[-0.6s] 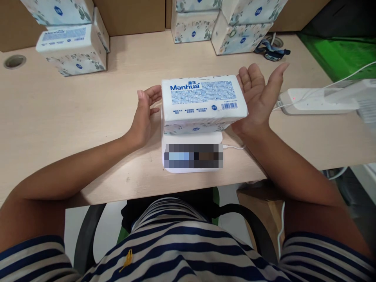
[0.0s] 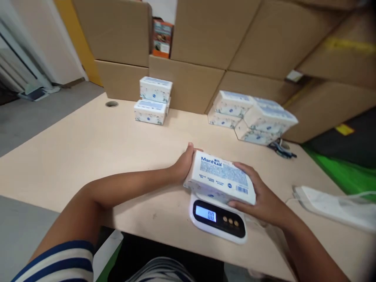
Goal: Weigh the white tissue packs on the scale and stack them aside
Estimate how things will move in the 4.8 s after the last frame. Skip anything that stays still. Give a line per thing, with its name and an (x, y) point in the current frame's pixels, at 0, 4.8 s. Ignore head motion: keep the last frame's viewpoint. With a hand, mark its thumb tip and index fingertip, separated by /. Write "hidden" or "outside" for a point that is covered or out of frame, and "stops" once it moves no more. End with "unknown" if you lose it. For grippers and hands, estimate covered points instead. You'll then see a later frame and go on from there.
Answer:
white Manhua tissue pack: (221, 179) (147, 94)
left hand: (195, 140)/(206, 154) (136, 106)/(131, 103)

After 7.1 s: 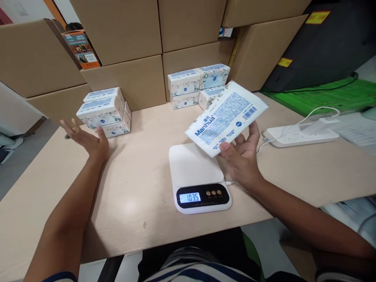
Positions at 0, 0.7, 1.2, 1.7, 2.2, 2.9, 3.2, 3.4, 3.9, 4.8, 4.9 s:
white Manhua tissue pack: (227, 118) (191, 139) (182, 138) (186, 140) (193, 151) (199, 152) (203, 151) stops
left hand: (103, 123)/(75, 118) (174, 165)/(168, 137) (183, 170)/(154, 133) (179, 173)/(172, 138) (178, 170)/(175, 149) (186, 177)/(174, 134) unknown
right hand: (218, 144)/(246, 116) (207, 159)/(208, 171) (208, 151)/(206, 142) (194, 175)/(185, 165) (215, 186)/(204, 179) (223, 137)/(220, 116) (236, 130)/(216, 118) (237, 129)/(211, 120) (236, 129)/(215, 123) (234, 134)/(213, 121) (234, 134)/(212, 122)

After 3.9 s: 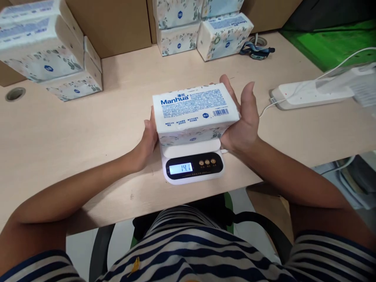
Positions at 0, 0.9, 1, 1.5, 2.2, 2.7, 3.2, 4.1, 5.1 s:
left hand: (145, 116)/(168, 95) (148, 118)/(168, 98) (147, 118)/(168, 98) (146, 115)/(167, 98) (139, 117)/(165, 95) (136, 119)/(161, 94) (137, 116)/(165, 95) stops
right hand: (246, 79)/(212, 76) (242, 87)/(211, 73) (242, 87)/(210, 74) (244, 83)/(206, 82) (258, 75)/(205, 88) (263, 71)/(218, 88) (273, 73)/(223, 85) (257, 70)/(223, 88) (256, 68)/(222, 90)

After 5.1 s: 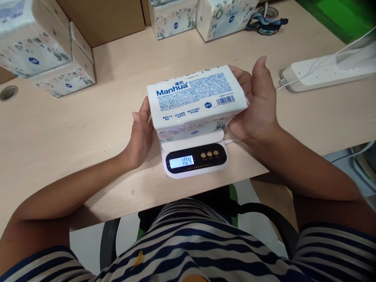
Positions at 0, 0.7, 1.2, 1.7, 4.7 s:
white Manhua tissue pack: (196, 102) (196, 103) (198, 101) (191, 91) (82, 115)
right hand: (266, 40)/(224, 73) (275, 39)/(226, 83) (277, 33)/(213, 73) (239, 46)/(198, 73) (75, 135)/(50, 114)

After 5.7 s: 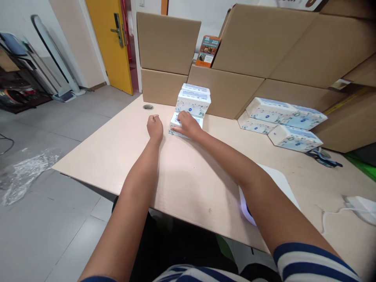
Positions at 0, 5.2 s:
white Manhua tissue pack: (186, 125) (202, 120)
white Manhua tissue pack: (270, 110) (287, 174)
left hand: (155, 118)/(159, 117) (254, 167)/(254, 166)
right hand: (171, 129)/(174, 123) (360, 161)/(289, 148)

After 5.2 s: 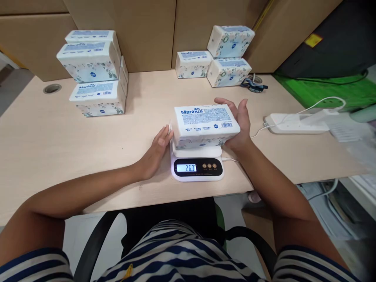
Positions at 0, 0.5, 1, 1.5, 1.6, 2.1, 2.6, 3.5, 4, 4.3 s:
right hand: (245, 94)/(207, 97) (230, 98)/(206, 101) (247, 93)/(210, 101) (229, 96)/(208, 100) (219, 95)/(208, 99) (238, 88)/(207, 98) (242, 99)/(216, 98) (258, 92)/(223, 97) (286, 95)/(255, 73) (209, 151)/(200, 103)

